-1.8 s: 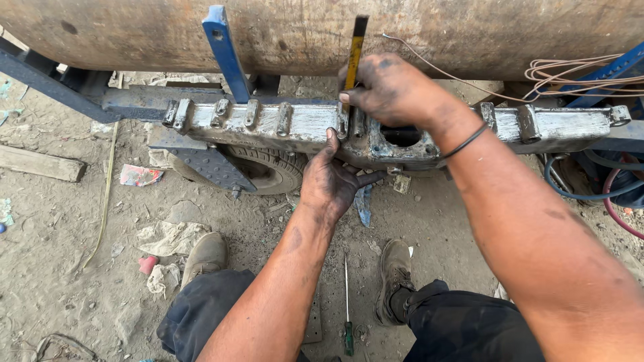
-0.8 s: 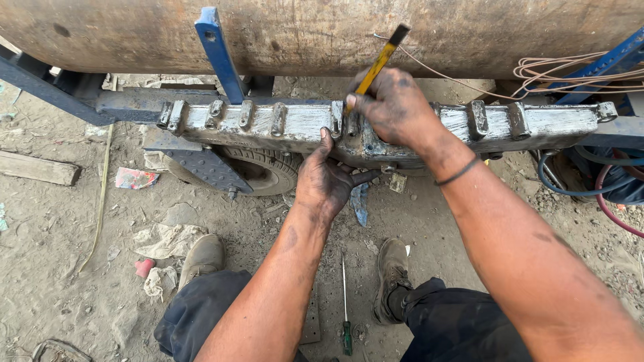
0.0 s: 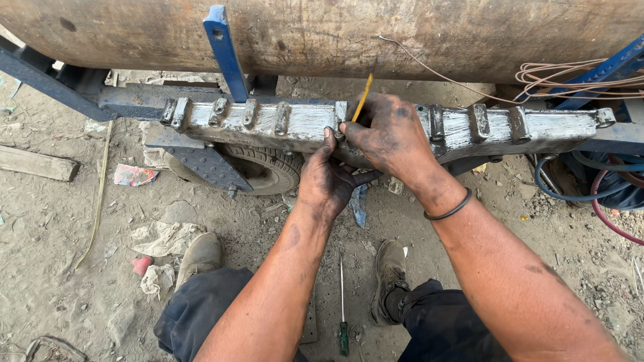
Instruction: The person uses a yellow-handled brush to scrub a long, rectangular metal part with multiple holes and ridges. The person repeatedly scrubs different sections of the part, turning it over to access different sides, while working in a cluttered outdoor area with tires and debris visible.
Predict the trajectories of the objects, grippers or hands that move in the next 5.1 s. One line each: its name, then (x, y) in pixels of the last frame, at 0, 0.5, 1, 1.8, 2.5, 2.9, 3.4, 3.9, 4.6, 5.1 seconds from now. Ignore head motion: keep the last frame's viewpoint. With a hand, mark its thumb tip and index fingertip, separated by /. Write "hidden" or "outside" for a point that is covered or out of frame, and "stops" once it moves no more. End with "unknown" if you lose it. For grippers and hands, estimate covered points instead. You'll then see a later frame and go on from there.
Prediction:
long ridged metal manifold: (347, 126) (351, 123) (358, 123) (347, 174) (366, 235) (298, 174) (287, 203) (326, 193) (309, 169) (296, 168)
yellow-handled brush tool: (363, 97) (376, 94) (383, 85) (460, 175) (456, 153) (428, 163) (383, 184) (428, 183) (487, 162) (522, 162)
left hand: (323, 130)/(350, 130) (329, 127)/(350, 136) (330, 127)/(353, 132) (331, 161)/(324, 167) (338, 233)/(327, 192) (322, 209)/(293, 185) (282, 189)/(262, 189) (288, 165)/(281, 170) (248, 136)/(249, 142) (228, 136)/(241, 135)
right hand: (345, 127)/(352, 119) (365, 123)/(372, 132) (365, 124)/(374, 137) (435, 174)/(417, 168) (436, 144)/(418, 145) (408, 160)/(392, 165) (366, 186)/(356, 188) (408, 168)/(397, 158) (467, 140)/(458, 137) (512, 142)/(513, 134)

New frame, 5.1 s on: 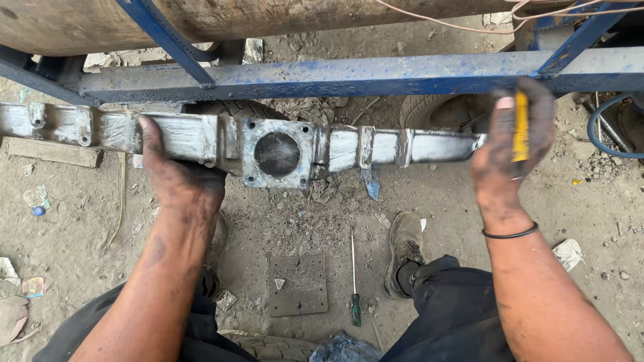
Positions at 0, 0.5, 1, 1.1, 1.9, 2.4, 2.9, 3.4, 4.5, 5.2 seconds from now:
long ridged metal manifold: (241, 146) (261, 145) (271, 140) (270, 138) (261, 165) (264, 165) (318, 155) (258, 174) (234, 161) (235, 160)
yellow-handled brush tool: (520, 129) (533, 138) (544, 146) (544, 146) (468, 149) (374, 166) (378, 145) (354, 162) (314, 182) (320, 180)
left hand: (138, 121)/(177, 114) (160, 120)/(196, 117) (175, 115)/(206, 101) (177, 116)/(205, 98) (230, 142)/(223, 139) (298, 182)/(264, 174) (301, 222)/(288, 189) (226, 118)/(192, 94) (156, 85)/(134, 77) (150, 93)/(128, 91)
right hand: (505, 101)/(513, 88) (527, 107)/(504, 107) (536, 121)/(514, 113) (539, 118)/(518, 116) (428, 134)/(420, 134) (340, 154)/(329, 144) (330, 141)/(327, 114) (317, 151)/(313, 165) (303, 187)/(304, 190) (308, 182)/(306, 189)

